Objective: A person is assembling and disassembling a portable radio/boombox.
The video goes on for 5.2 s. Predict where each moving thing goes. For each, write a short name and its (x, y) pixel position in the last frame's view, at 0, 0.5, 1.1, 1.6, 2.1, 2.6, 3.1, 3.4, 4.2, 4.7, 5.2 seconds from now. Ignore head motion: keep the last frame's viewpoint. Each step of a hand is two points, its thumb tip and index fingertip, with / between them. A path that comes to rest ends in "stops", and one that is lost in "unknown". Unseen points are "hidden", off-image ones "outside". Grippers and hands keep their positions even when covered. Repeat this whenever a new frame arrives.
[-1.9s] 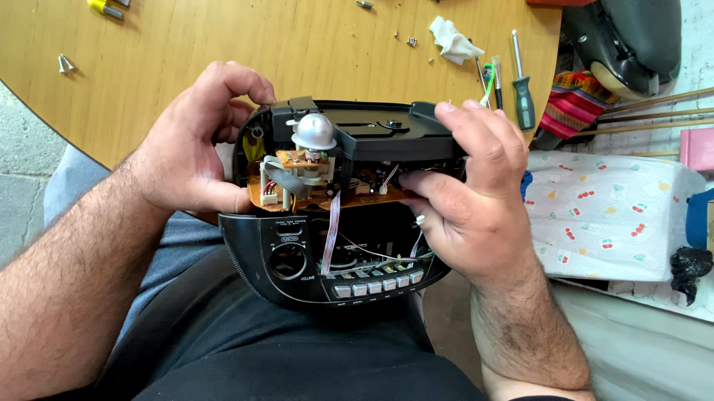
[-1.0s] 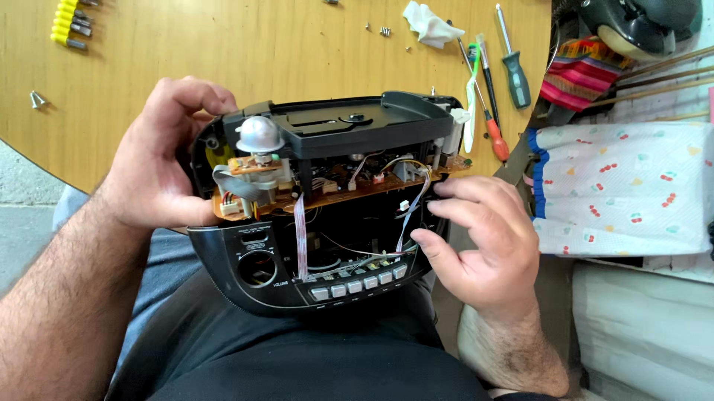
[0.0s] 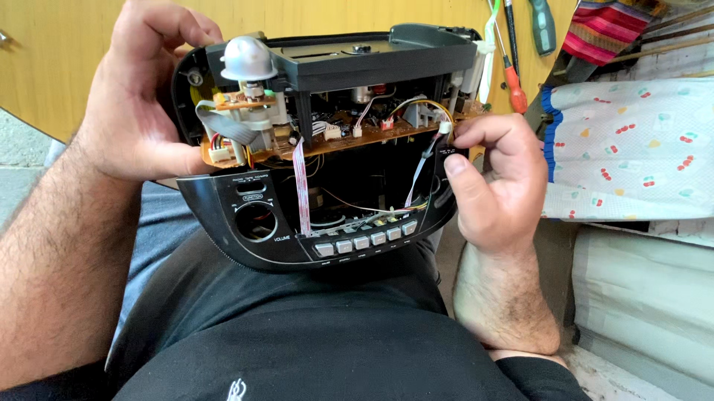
left hand: (231, 153)/(196, 43) (226, 153)/(195, 44) (237, 150)/(195, 46) (237, 155)/(199, 49) (236, 154)/(199, 51) (242, 154)/(200, 53) (245, 154)/(206, 58) (245, 152)/(204, 56) (246, 149)/(202, 57) (246, 149)/(203, 56) (237, 151)/(203, 51)
right hand: (453, 154)/(464, 143) (420, 168)/(463, 150) (450, 148)/(474, 120) (458, 142)/(473, 135) (457, 152)/(467, 139) (453, 144)/(471, 142) (466, 134)/(486, 136) (465, 122)/(493, 128) (446, 143)/(447, 145) (446, 152)/(442, 149) (450, 158)/(444, 154)

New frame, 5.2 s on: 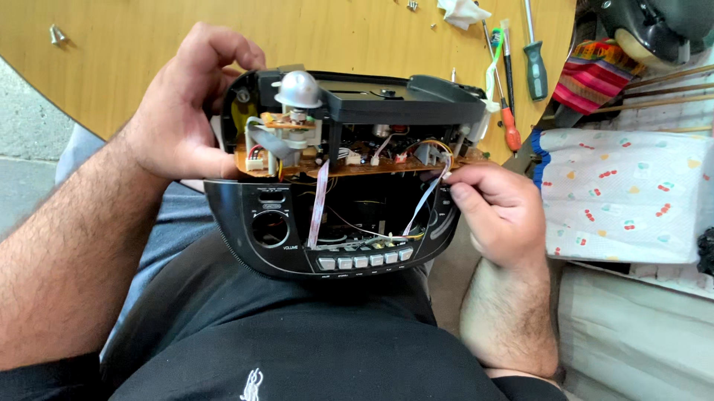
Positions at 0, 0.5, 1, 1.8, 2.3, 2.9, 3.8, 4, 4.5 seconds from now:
black portable boombox with open casing: (341, 175) (340, 178) (344, 180) (344, 173) (342, 173) (343, 175) (330, 171) (327, 170) (337, 171)
left hand: (266, 161)/(248, 71) (260, 167)/(246, 71) (266, 168)/(249, 71) (260, 160)/(252, 60) (253, 161)/(247, 61) (259, 159)/(249, 65) (234, 182)/(236, 67) (233, 181)/(232, 67) (239, 179)/(228, 65)
right hand: (455, 185)/(450, 181) (448, 184)/(449, 190) (444, 194)/(440, 206) (462, 175)/(455, 193) (439, 183)/(450, 196) (455, 196)/(435, 186) (453, 194)/(440, 198) (454, 193)/(442, 193) (420, 195)/(435, 185)

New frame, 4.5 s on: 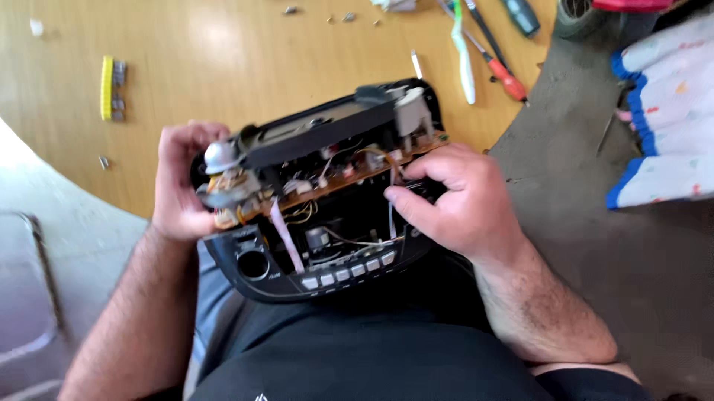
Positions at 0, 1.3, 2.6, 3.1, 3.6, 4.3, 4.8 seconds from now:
black portable boombox with open casing: (321, 194) (328, 194) (339, 185) (327, 179) (335, 177) (353, 168) (344, 172)
left hand: (235, 228)/(205, 144) (269, 221)/(217, 170) (284, 224)/(229, 183) (282, 232)/(217, 177) (283, 229)/(218, 179) (280, 229)/(218, 183) (287, 228)/(222, 180)
right hand: (393, 192)/(405, 179) (417, 143)/(442, 163) (404, 125)/(415, 132) (382, 102)/(394, 105) (404, 88)/(417, 81) (438, 105)/(440, 104) (431, 79)/(425, 81)

